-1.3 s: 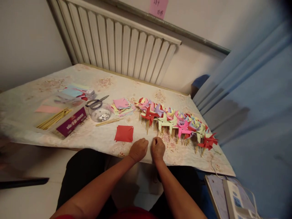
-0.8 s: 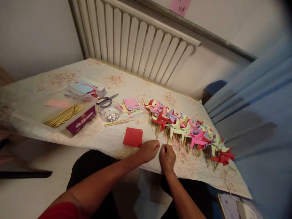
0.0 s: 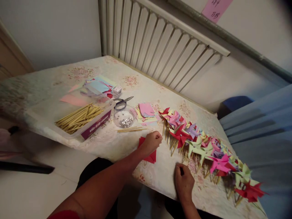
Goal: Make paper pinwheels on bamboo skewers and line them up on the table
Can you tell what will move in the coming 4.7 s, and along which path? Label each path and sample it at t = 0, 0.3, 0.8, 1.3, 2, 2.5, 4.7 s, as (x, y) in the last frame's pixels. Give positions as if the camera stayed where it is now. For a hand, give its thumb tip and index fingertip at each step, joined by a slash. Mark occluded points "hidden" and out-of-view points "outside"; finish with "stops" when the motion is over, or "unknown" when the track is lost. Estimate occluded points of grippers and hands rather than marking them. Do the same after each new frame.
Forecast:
pink paper square: (146, 109) (146, 109) (146, 109) (143, 110) (151, 105) (153, 108) (156, 125)
left hand: (160, 140)/(161, 141) (159, 136)/(159, 137) (154, 131)/(153, 131) (153, 130)/(151, 130) (152, 129)/(151, 129) (152, 116)/(156, 116) unknown
right hand: (178, 166)/(177, 166) (176, 157)/(174, 157) (153, 112)/(150, 112) (145, 114)/(144, 108) (154, 107)/(152, 106) (159, 115)/(155, 110) (161, 130)/(164, 132)

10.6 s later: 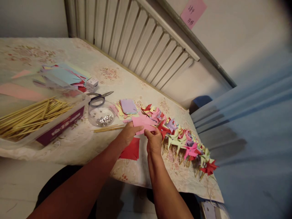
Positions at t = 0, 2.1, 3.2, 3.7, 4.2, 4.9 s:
pink paper square: (144, 123) (144, 130) (144, 128) (145, 130) (144, 128) (146, 125)

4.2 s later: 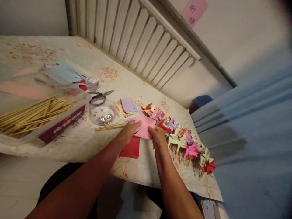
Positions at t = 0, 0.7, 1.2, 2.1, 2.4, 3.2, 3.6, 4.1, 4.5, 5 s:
pink paper square: (145, 127) (147, 124) (146, 118) (128, 105) stops
left hand: (144, 122)/(144, 125) (147, 128)/(145, 127) (144, 123)/(141, 125) (134, 126)/(132, 129) (135, 126)/(133, 129) (133, 150)/(138, 141) (135, 154)/(135, 142) (137, 146)/(137, 136) (138, 144)/(136, 134) (137, 148)/(134, 137)
right hand: (147, 126)/(147, 127) (149, 125)/(148, 126) (149, 119)/(148, 120) (134, 105)/(134, 102) (136, 104)/(136, 99) (159, 169)/(154, 163) stops

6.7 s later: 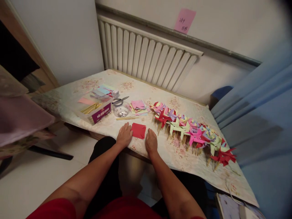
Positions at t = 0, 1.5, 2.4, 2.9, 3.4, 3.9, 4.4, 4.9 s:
left hand: (132, 131)/(131, 126) (130, 129)/(132, 128) (132, 136)/(131, 133) (130, 134)/(131, 133) (129, 133)/(130, 132) (129, 134)/(130, 133) (128, 134)/(131, 131) (137, 130)/(142, 127)
right hand: (148, 134)/(148, 128) (149, 135)/(146, 129) (150, 135)/(149, 129) (150, 135)/(149, 129) (152, 132)/(151, 126) (140, 124)/(136, 120) (148, 125)/(146, 120) (150, 140)/(145, 137)

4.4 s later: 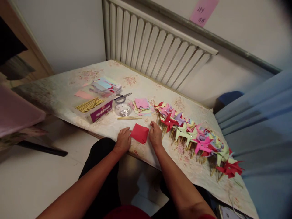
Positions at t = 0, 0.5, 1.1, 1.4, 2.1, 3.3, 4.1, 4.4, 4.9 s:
left hand: (130, 135)/(133, 132) (141, 133)/(146, 129) (145, 130)/(145, 124) (146, 130)/(145, 123) (144, 132)/(144, 124) (140, 136)/(139, 127) stops
right hand: (153, 128)/(150, 121) (154, 145)/(149, 140) (154, 144)/(149, 139) (155, 143)/(151, 137) (145, 134)/(144, 126) (148, 137)/(148, 129) (138, 138)/(142, 129) (139, 144)/(142, 134) (142, 152)/(146, 140)

